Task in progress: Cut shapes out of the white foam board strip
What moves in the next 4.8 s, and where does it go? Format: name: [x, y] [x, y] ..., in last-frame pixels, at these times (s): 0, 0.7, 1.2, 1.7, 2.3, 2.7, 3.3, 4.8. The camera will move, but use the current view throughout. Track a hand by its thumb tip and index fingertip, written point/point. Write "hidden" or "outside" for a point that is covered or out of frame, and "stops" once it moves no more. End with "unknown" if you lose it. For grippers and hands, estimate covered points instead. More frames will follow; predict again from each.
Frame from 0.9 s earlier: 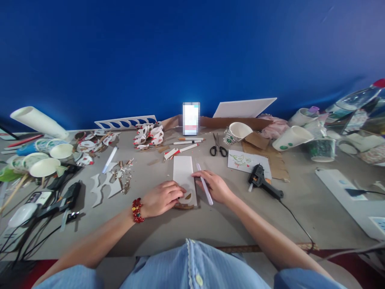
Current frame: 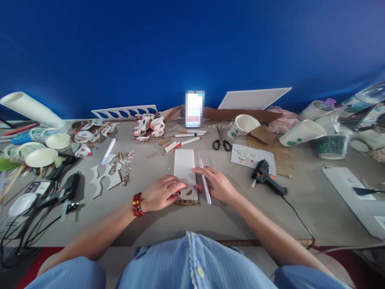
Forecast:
lavender craft knife pen: [205, 181] [204, 182] [202, 183] [202, 184] [201, 183] [201, 184] [200, 183] [202, 164]
left hand: [179, 195]/[187, 188] [179, 193]/[187, 185] [178, 193]/[187, 186] [179, 194]/[187, 185] [179, 194]/[187, 184] [179, 195]/[180, 197] [180, 203]/[186, 199] [186, 212]/[191, 199]
right hand: [196, 184]/[193, 172] [195, 187]/[192, 172] [194, 190]/[190, 173] [193, 190]/[190, 173] [193, 188]/[190, 173] [193, 190]/[190, 173] [193, 190]/[190, 174] [187, 171]/[188, 174]

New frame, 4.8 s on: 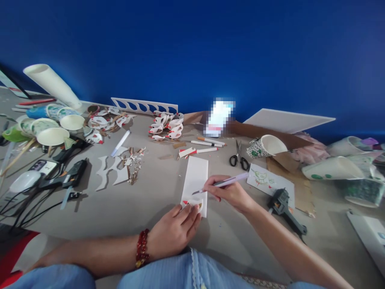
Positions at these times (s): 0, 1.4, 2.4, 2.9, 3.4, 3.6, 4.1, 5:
lavender craft knife pen: [223, 183] [208, 182] [211, 184] [216, 186] [225, 194] [228, 197] [231, 197] [228, 205]
right hand: [204, 187]/[204, 189] [198, 188]/[198, 191] [200, 188]/[200, 191] [204, 189]/[204, 193] [210, 193]/[209, 198] [213, 195]/[211, 201] [214, 194]/[213, 200] [212, 200]/[208, 203]

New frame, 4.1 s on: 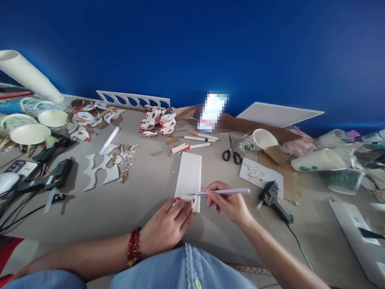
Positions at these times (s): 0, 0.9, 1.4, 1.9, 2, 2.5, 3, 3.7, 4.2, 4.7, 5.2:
lavender craft knife pen: [223, 192] [220, 199] [221, 194] [217, 181] [217, 182] [227, 178] [235, 196] [232, 192] [235, 195] [231, 194] [237, 202]
left hand: [187, 224]/[192, 210] [188, 224]/[192, 210] [187, 223]/[193, 210] [187, 223]/[193, 210] [187, 223]/[193, 210] [187, 223]/[194, 210] [185, 217]/[195, 211] [186, 217]/[194, 211] [186, 217]/[193, 212] [187, 216]/[194, 212] [183, 210]/[195, 209]
right hand: [206, 189]/[205, 196] [205, 195]/[201, 199] [206, 194]/[203, 197] [203, 188]/[202, 191] [204, 187]/[203, 190] [213, 182]/[212, 185] [220, 192]/[213, 193] [218, 190]/[212, 192] [221, 192]/[214, 194] [216, 193]/[210, 195] [224, 197]/[216, 198]

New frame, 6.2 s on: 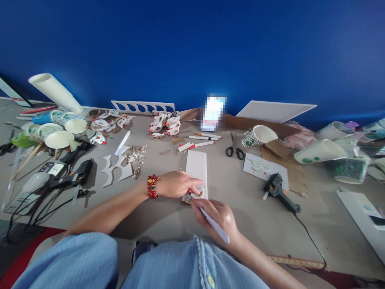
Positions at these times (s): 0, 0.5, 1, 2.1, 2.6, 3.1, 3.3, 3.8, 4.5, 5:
lavender craft knife pen: [211, 220] [204, 227] [202, 229] [214, 228] [212, 222] [234, 202] [233, 192] [226, 192] stops
left hand: [189, 188]/[205, 188] [189, 188]/[205, 189] [192, 190]/[205, 190] [190, 191]/[204, 191] [191, 191]/[204, 190] [189, 192]/[199, 193] [186, 192]/[199, 195] [193, 199]/[199, 203] [194, 200]/[200, 203] [193, 198]/[202, 203]
right hand: [197, 206]/[194, 204] [193, 209]/[191, 209] [192, 210]/[190, 213] [200, 210]/[195, 212] [198, 207]/[194, 209] [214, 199]/[211, 199] [217, 196]/[217, 200] [214, 196]/[213, 198] stops

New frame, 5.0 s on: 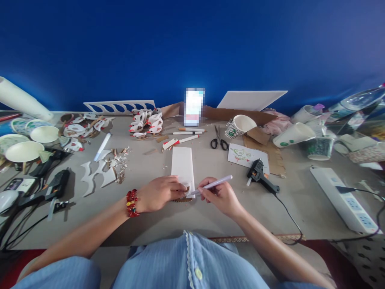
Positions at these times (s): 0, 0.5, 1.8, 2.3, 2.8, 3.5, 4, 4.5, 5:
lavender craft knife pen: [212, 185] [210, 184] [207, 173] [209, 174] [206, 171] [198, 165] [194, 160] [193, 156] [219, 163]
right hand: [200, 189]/[199, 191] [199, 187]/[199, 190] [199, 183]/[198, 184] [199, 183]/[199, 184] [198, 180]/[198, 181] [196, 175]/[194, 176] [193, 169]/[192, 169] [192, 165]/[191, 166] [209, 163]/[206, 162]

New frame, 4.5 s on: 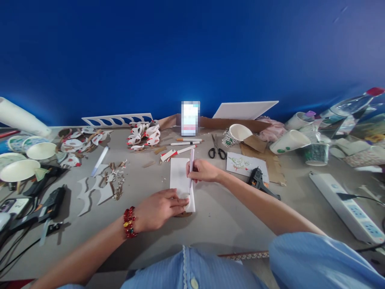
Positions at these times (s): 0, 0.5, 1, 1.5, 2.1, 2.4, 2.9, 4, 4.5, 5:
small white and red cardboard template: [185, 204] [183, 206] [183, 210] [184, 209] [157, 184] [143, 167] [137, 153] stops
lavender craft knife pen: [191, 168] [218, 175] [212, 192] [212, 191] [214, 193] [214, 191] [216, 190] [215, 189] [212, 188] [202, 171]
left hand: [173, 211]/[187, 211] [175, 211]/[187, 213] [176, 210]/[186, 210] [174, 209]/[179, 202] [148, 186]/[154, 180] [135, 169]/[139, 165] [131, 156]/[137, 151] [131, 155]/[134, 150] [177, 210]/[173, 179] [179, 214]/[176, 185]
right hand: [190, 177]/[189, 178] [207, 175]/[204, 174] [207, 187]/[200, 182] [208, 187]/[201, 181] [209, 187]/[202, 180] [209, 187]/[203, 179] [209, 187]/[204, 178] [211, 186]/[204, 176] [219, 185]/[205, 175] [197, 194]/[192, 186]

